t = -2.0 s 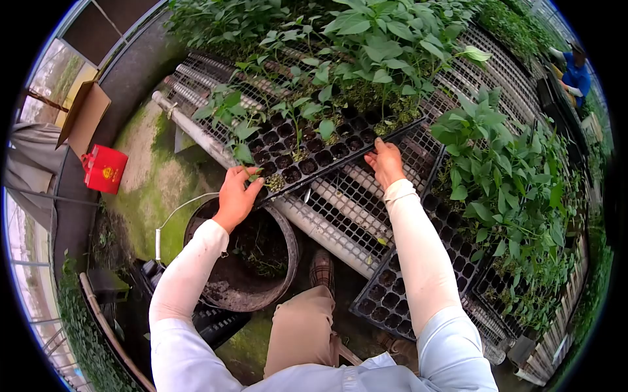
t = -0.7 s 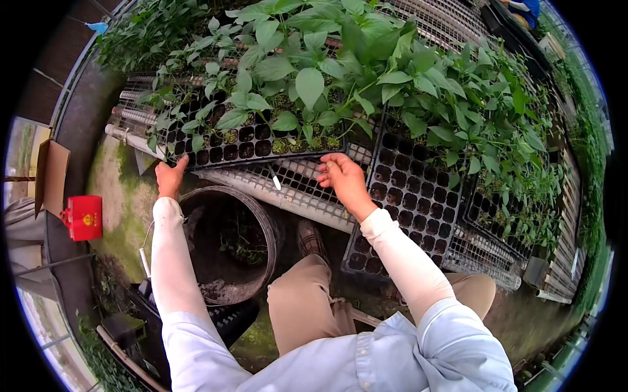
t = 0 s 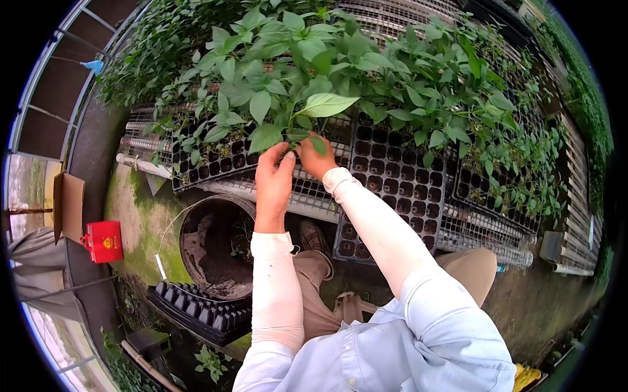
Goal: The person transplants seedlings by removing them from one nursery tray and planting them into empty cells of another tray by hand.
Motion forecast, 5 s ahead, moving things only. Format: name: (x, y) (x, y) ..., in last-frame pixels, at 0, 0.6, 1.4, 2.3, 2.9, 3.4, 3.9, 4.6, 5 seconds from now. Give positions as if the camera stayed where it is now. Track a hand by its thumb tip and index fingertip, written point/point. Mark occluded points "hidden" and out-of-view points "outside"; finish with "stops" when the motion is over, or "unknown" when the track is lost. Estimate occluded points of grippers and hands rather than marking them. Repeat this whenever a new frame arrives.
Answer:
seedling with a large pale leaf: (296, 113) (449, 116) (427, 112) stops
thin-stemmed green seedling: hidden hidden hidden (345, 106) (368, 99) (362, 96) hidden hidden hidden
broad-leaved green seedling: hidden hidden hidden hidden hidden (315, 88) (359, 118) (367, 97) (364, 97)
left hand: (290, 155)/(283, 144) (322, 154)/(316, 141) (291, 152)/(268, 128) (294, 155)/(273, 138) (300, 151)/(286, 137) (297, 152)/(284, 132) (299, 152)/(288, 133) (292, 152)/(271, 125) (286, 150)/(263, 125)
right hand: (301, 147)/(299, 142) (403, 138)/(406, 135) (341, 151)/(342, 143) (332, 138)/(334, 138) (378, 136)/(378, 135) (311, 128)/(314, 123) (338, 134)/(338, 130) (363, 139)/(363, 140) (289, 132)/(291, 124)

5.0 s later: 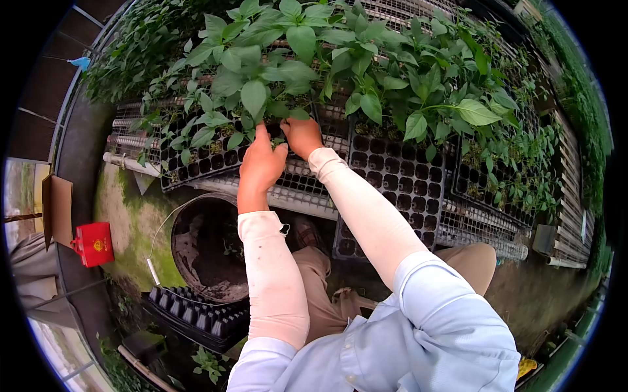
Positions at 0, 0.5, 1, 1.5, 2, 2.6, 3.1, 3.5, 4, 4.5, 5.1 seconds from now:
broad-leaved green seedling: (275, 83) (403, 131) (367, 99) (351, 79) stops
tall leafy green seedling: hidden hidden hidden hidden hidden hidden (279, 47) (326, 40) (294, 33) (305, 68) (446, 118)
left hand: (283, 146)/(258, 119) (289, 151)/(273, 133) (293, 149)/(277, 127) (278, 149)/(255, 131) (273, 149)/(250, 134) (267, 146)/(244, 129) (269, 147)/(246, 127) (273, 145)/(258, 134) (277, 144)/(256, 134) (276, 146)/(265, 133) (354, 156)/(350, 142)
right hand: (285, 126)/(286, 117) (361, 138)/(362, 136) (359, 141)/(361, 140) (291, 125)/(287, 124) (267, 118)/(265, 102) (289, 118)/(286, 110) (282, 87)/(286, 85) (297, 85)/(306, 87) (291, 87)/(300, 81) (298, 128)/(303, 122) (392, 144)/(389, 139)

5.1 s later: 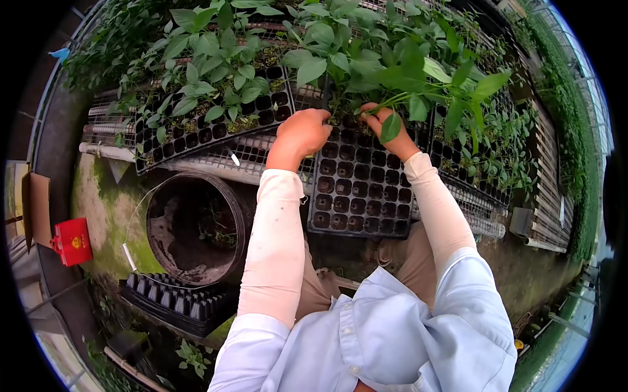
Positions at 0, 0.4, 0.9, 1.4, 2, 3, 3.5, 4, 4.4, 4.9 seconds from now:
tall leafy green seedling: (417, 90) (412, 89) (405, 112) (411, 98) stops
bushy green seedling: hidden hidden hidden hidden hidden (224, 34) (208, 49) (230, 43) (331, 112) (483, 142)
left hand: (326, 126)/(323, 114) (348, 130)/(344, 124) (344, 125)/(341, 124) (300, 110)/(304, 100) (240, 109)/(215, 92) (238, 107)/(222, 93) (235, 111)/(221, 98) (249, 110)/(247, 102) (326, 129)/(329, 119) (378, 153)/(392, 132)
right hand: (364, 117)/(362, 113) (373, 118)/(373, 113) (373, 121)/(379, 120) (340, 147)/(338, 146) (253, 88)/(252, 84) (247, 61)/(251, 58) (233, 77)/(240, 71) (275, 69)/(274, 64) (367, 152)/(370, 148) (437, 153)/(430, 157)

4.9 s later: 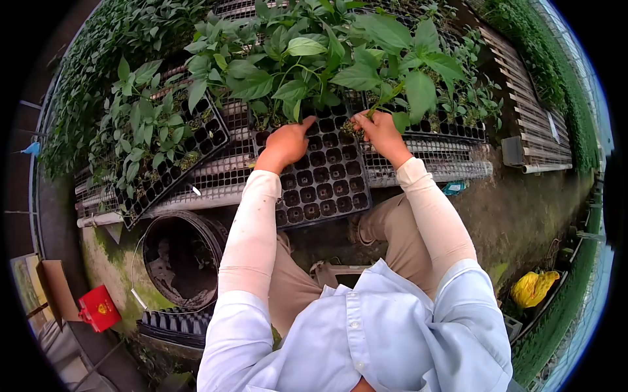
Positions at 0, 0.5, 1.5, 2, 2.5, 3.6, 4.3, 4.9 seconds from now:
bushy green seedling: (397, 83) (286, 87) (308, 110) (299, 105) (282, 112) (282, 112) (288, 128) (279, 128)
light green long-stemmed seedling: hidden hidden hidden hidden (139, 90) (149, 111) (143, 96) (137, 99)
left hand: (301, 139)/(309, 115) (289, 130)/(284, 101) (303, 131)/(304, 118) (303, 127)/(310, 113) (251, 128)/(252, 129) (198, 111)/(197, 113) (170, 105)/(168, 110) (170, 98)/(169, 106)
right hand: (356, 116)/(354, 122) (312, 106)/(315, 104) (324, 105)/(324, 95) (325, 108)/(329, 103) (317, 169)/(321, 163) (299, 164)/(296, 155) (303, 166)/(305, 158) (305, 161)/(308, 154)

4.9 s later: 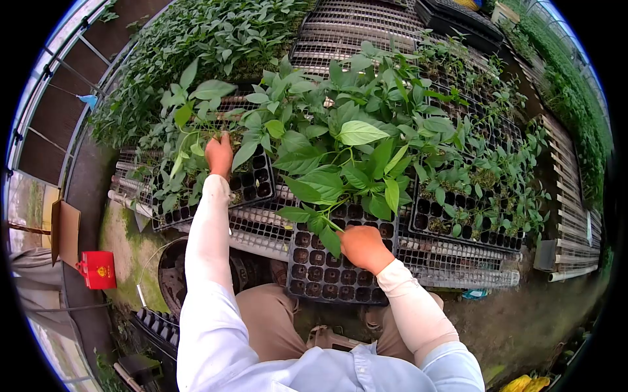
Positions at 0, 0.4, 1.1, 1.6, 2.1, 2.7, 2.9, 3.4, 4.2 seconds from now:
bushy green seedling: (322, 216) (322, 219) (398, 174) (406, 206) (412, 196) (417, 184) (413, 186) (433, 187) (433, 187)
light green long-stemmed seedling: (194, 122) (236, 220) (352, 205) (314, 226) (327, 229) (343, 204) (334, 196) (315, 207) (315, 207)
left hand: (227, 133)/(225, 140) (291, 230)/(293, 226) (365, 223)/(366, 221) (354, 222)/(354, 225) (362, 225)/(361, 228) (391, 203)/(387, 196) (382, 208)/(385, 196) (341, 243)/(351, 230) (224, 186)/(220, 181)
right hand: (339, 247)/(344, 241) (323, 262)/(324, 247) (398, 211)/(398, 206) (395, 195)/(396, 185) (383, 193)/(388, 189) (409, 217)/(407, 210) (405, 221)/(402, 215) (391, 216)/(393, 211) (335, 271)/(338, 263)

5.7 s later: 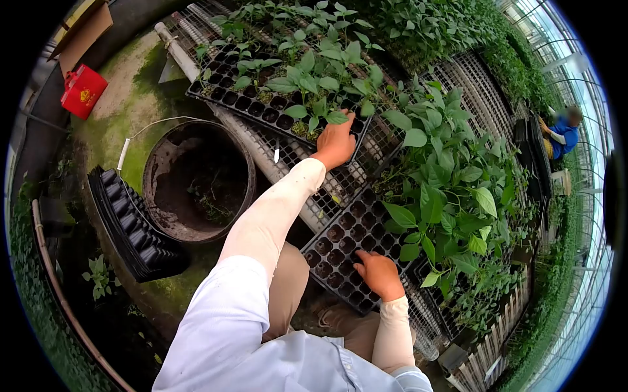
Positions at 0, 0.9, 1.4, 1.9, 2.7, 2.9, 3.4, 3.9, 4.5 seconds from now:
light green slender seedling: hidden (358, 65) (391, 64) (440, 221) (427, 252) (421, 244) (427, 243) stops
small green seedling: hidden hidden hidden hidden hidden hidden hidden (302, 99) (292, 107)
left hand: (348, 136)/(348, 117) (380, 121)/(376, 99) (394, 125)/(401, 112) (380, 260)/(396, 237) (406, 260)/(422, 256) (396, 256)/(409, 252) (365, 233)/(377, 224) (299, 129)/(294, 117) (306, 136)/(304, 138)
right hand: (357, 266)/(359, 254) (358, 261)/(360, 253) (363, 267)/(364, 257) (384, 284)/(387, 275) (413, 275)/(410, 271) (410, 267)/(408, 259) (396, 253)/(398, 242) (388, 270)/(392, 251) (416, 249)/(417, 234)

